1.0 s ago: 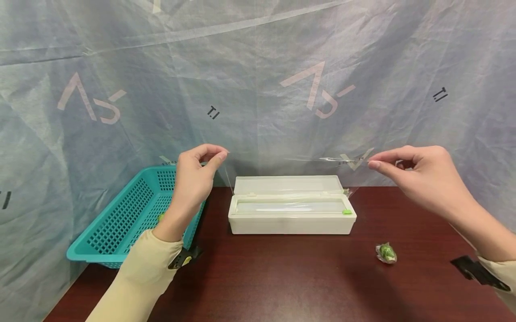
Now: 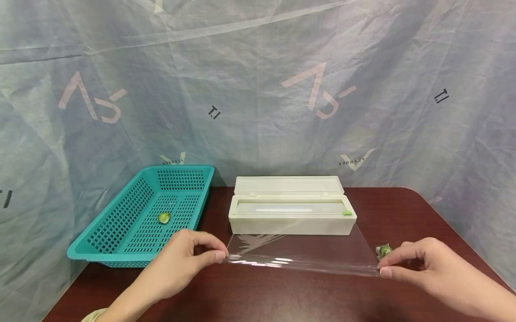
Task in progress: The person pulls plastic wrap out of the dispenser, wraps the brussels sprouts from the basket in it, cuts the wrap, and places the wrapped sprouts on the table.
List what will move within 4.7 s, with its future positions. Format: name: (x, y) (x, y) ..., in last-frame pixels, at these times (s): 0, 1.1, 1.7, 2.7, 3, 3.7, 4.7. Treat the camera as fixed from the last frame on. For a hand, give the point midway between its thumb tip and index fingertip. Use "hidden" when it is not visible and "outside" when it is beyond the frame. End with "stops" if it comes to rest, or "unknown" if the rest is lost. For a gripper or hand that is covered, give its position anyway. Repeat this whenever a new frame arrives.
clear plastic wrap sheet: (298, 243) (296, 265) (297, 271) (295, 268) stops
left hand: (228, 256) (234, 303) (240, 309) (246, 285) (244, 285) (241, 281) (178, 193)
right hand: (384, 273) (363, 311) (358, 307) (352, 291) (350, 287) stops

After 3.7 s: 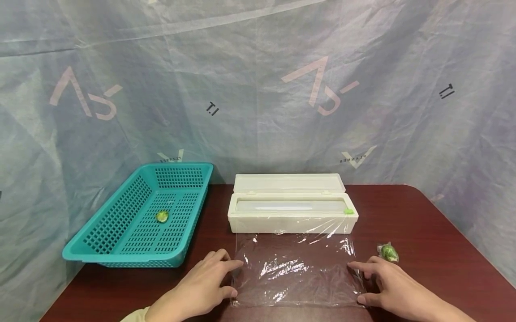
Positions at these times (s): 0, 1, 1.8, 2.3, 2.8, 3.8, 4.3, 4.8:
brussels sprout: (162, 216) (162, 216) (162, 216) (162, 217) (164, 216) (166, 211) (170, 205) (172, 200)
left hand: (240, 281) (176, 192) (169, 200) (164, 213) (165, 217) (168, 213) (172, 207) (174, 202)

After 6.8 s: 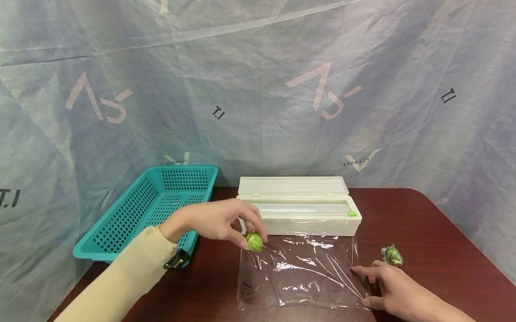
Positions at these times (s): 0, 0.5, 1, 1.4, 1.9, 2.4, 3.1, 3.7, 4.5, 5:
clear plastic wrap sheet: (300, 269) (300, 269) (300, 269) (300, 269) (300, 269) (300, 269) (303, 264) (302, 260) (299, 258) (303, 255)
brussels sprout: (255, 241) (288, 265) (304, 284) stops
left hand: (258, 246) (291, 270) (305, 288) (306, 290) (306, 290) (281, 294) (243, 309) (244, 291) (291, 302) (303, 293)
right hand: (357, 289) (357, 288) (358, 288) (358, 288) (359, 287) (364, 284) (367, 311) (365, 290) (358, 282) (360, 282)

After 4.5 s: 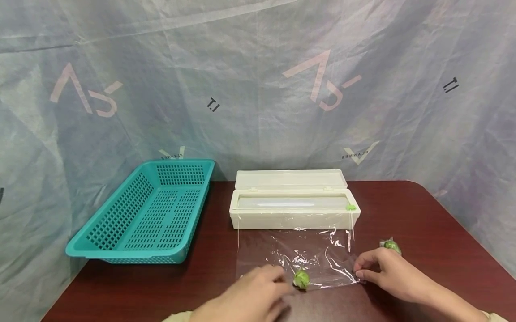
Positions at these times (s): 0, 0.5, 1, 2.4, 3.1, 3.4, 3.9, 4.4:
clear plastic wrap sheet: (297, 256) (299, 254) (299, 254) (294, 246) (296, 245) (296, 244) (296, 242) (296, 240)
brussels sprout: (301, 279) (302, 279) (302, 280) (298, 270) (298, 268) (298, 267) (297, 263) (296, 261)
left hand: (289, 298) (301, 289) (302, 276) (296, 264) (300, 272) (300, 269) (298, 264) (296, 259)
right hand: (357, 276) (359, 277) (340, 273) (299, 272) (298, 267) (297, 263) stops

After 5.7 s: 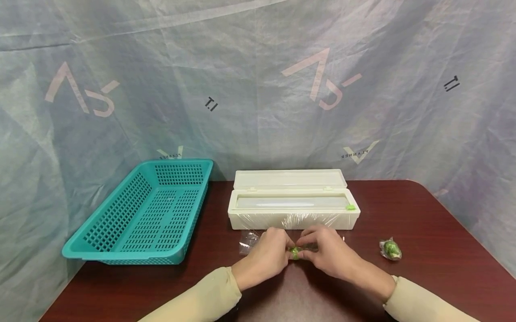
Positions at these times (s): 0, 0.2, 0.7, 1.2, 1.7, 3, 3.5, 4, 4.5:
clear plastic wrap sheet: (295, 236) (296, 236) (293, 234) (292, 233) (293, 232) (293, 230) (300, 234) (318, 237) (318, 237)
brussels sprout: (295, 253) (295, 253) (293, 248) (292, 244) (292, 241) (292, 239) (291, 239) hidden hidden
left hand: (294, 254) (295, 252) (294, 249) (294, 248) (292, 247) (288, 239) (288, 231) (315, 221) (338, 211)
right hand: (296, 253) (296, 256) (294, 252) (294, 246) (294, 244) (294, 242) (318, 228) (355, 208) (356, 207)

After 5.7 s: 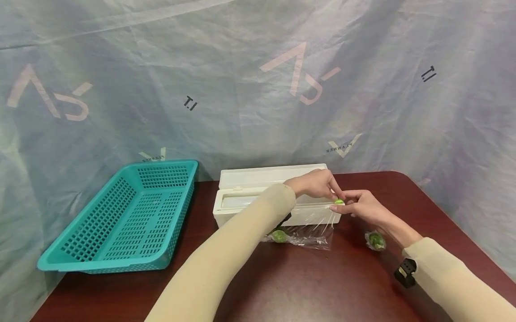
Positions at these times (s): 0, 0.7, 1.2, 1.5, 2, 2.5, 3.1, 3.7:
green slide cutter: (339, 202) (336, 202) (332, 202) (322, 203) (311, 204) (294, 204) (285, 206) (278, 206)
left hand: (341, 201) (340, 202) (335, 202) (324, 202) (312, 204) (296, 205) (288, 208) (280, 208)

